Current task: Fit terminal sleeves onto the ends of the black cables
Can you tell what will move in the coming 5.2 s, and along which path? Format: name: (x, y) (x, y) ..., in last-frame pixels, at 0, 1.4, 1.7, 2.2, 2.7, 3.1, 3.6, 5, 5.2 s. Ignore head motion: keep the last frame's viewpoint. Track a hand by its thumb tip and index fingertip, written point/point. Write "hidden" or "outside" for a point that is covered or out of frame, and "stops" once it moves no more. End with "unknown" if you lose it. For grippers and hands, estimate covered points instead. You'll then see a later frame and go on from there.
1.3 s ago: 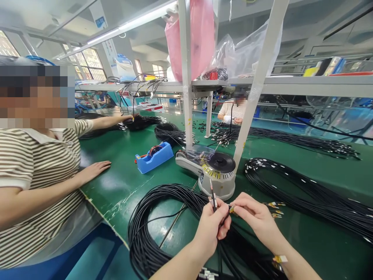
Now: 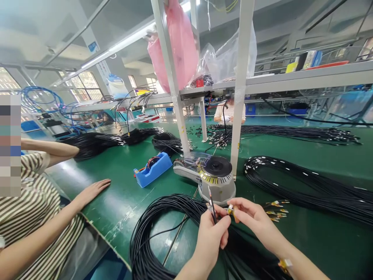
handful of black cables with metal terminals: (218, 217) (223, 220) (215, 215) (214, 215) (219, 214) (213, 212) (208, 212) (224, 225) (227, 225)
yellow tape sleeve: (230, 211) (233, 218) (235, 217) (238, 216) hidden hidden hidden hidden hidden
yellow tape sleeve: hidden hidden hidden hidden hidden hidden (210, 181) (233, 216) (233, 217)
left hand: (230, 216)/(226, 217) (237, 219)/(242, 236) (219, 201)/(224, 211) (216, 203)/(218, 208) (225, 208)/(227, 215) (222, 206)/(225, 214) (221, 204)/(222, 209) (235, 219)/(238, 225) (235, 220)/(237, 226)
right hand: (234, 209)/(228, 206) (233, 214)/(236, 224) (246, 208)/(249, 214) (243, 194)/(244, 199) (221, 197)/(223, 200) (219, 204)/(219, 207) (212, 179)/(213, 185) (234, 213)/(244, 231) (235, 214)/(244, 232)

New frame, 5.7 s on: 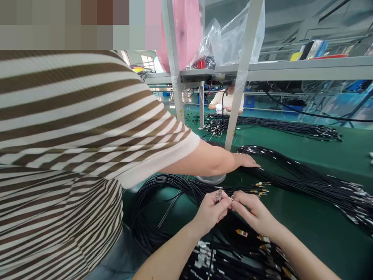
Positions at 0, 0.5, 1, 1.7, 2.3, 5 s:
handful of black cables with metal terminals: (223, 201) (223, 199) (239, 199) (230, 198) (229, 198) hidden
yellow tape sleeve: (231, 200) (230, 195) (244, 196) (236, 195) (234, 195) hidden
left hand: (229, 197)/(226, 207) (235, 200)/(230, 202) (248, 201)/(238, 201) (239, 198)/(229, 201) (239, 198)/(229, 201) (217, 174)/(215, 181)
right hand: (230, 199)/(237, 214) (239, 199)/(232, 195) (249, 195)/(253, 204) (238, 196)/(241, 203) (237, 196)/(237, 202) unknown

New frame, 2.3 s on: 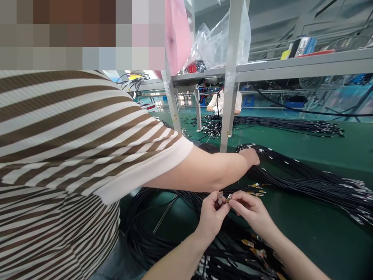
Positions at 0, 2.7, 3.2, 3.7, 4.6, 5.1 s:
handful of black cables with metal terminals: (223, 202) hidden hidden (222, 213) (213, 195) (197, 186)
left hand: (233, 202)/(224, 206) (208, 178)/(206, 186) (212, 227)/(212, 210) (215, 171)/(209, 180) (216, 187)/(217, 192) (199, 180)/(202, 184)

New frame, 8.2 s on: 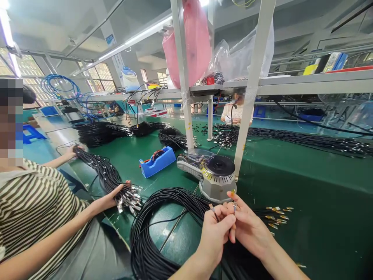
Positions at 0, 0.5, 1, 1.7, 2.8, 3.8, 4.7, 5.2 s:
handful of black cables with metal terminals: (224, 215) (223, 215) (222, 214) (223, 214) (224, 216) (226, 215) (229, 219) (228, 227)
yellow tape sleeve: (231, 194) (230, 194) (238, 196) (235, 197) (234, 212) (234, 208) (236, 215) (237, 224)
left hand: (238, 214)/(232, 219) (237, 214)/(230, 219) (234, 210)/(230, 216) (234, 212)/(231, 213) (236, 218)/(234, 216) (234, 212)/(228, 214) (236, 216)/(236, 223) (238, 221)/(237, 229)
right hand: (236, 211)/(229, 195) (234, 210)/(229, 194) (237, 203)/(234, 202) (237, 205)/(233, 202) (235, 209)/(245, 224) (236, 207)/(231, 201) (236, 210)/(235, 215) (235, 214)/(240, 224)

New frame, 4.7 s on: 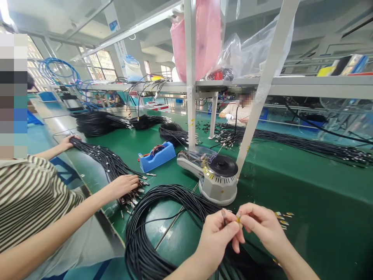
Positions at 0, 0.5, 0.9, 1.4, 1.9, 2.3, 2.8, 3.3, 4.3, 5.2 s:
handful of black cables with metal terminals: (231, 223) (230, 232) (218, 206) (214, 205) (210, 199) (232, 216) (237, 219) (237, 217) (234, 218) (231, 219)
yellow tape sleeve: (238, 220) (240, 229) (258, 227) hidden hidden hidden hidden hidden hidden hidden
yellow tape sleeve: hidden hidden hidden (210, 179) (209, 184) (221, 197) (239, 215) (239, 214) hidden (234, 214)
left hand: (239, 221)/(239, 228) (242, 227)/(239, 234) (217, 198)/(220, 201) (215, 200)/(215, 201) (210, 196)/(210, 197) (236, 218)/(236, 215) (239, 222)/(241, 219) (238, 221)/(241, 220) (237, 214)/(234, 223) (238, 219)/(231, 221)
right hand: (239, 214)/(237, 219) (239, 219)/(243, 230) (257, 225)/(258, 228) (212, 180)/(212, 184) (210, 185)/(213, 193) (239, 213)/(247, 232) (240, 213)/(250, 232) (240, 212)/(251, 229) (236, 214)/(244, 231) (238, 210)/(237, 220)

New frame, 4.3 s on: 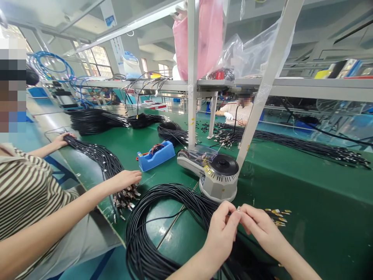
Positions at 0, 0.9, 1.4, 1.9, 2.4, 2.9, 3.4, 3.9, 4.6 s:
handful of black cables with metal terminals: (237, 215) (234, 216) (235, 218) (236, 220) (241, 220) (237, 217) (247, 228) (269, 255) hidden
bundle of black cables with yellow-sleeved ends: (270, 215) (270, 215) (270, 215) (270, 215) (270, 215) (270, 215) (270, 215) (270, 215) (286, 241)
left hand: (239, 211)/(237, 220) (240, 216)/(233, 218) (238, 214)/(238, 223) (238, 213)/(238, 224) (246, 220)/(249, 239) (243, 219)/(242, 227) (225, 245)/(246, 235) (232, 263)/(259, 250) (256, 260)/(254, 243)
right hand: (239, 211)/(247, 228) (241, 208)/(240, 217) (240, 207)/(239, 218) (240, 210)/(240, 221) (247, 214)/(246, 222) (250, 206)/(241, 207) (282, 226)/(280, 233) (307, 271)/outside outside

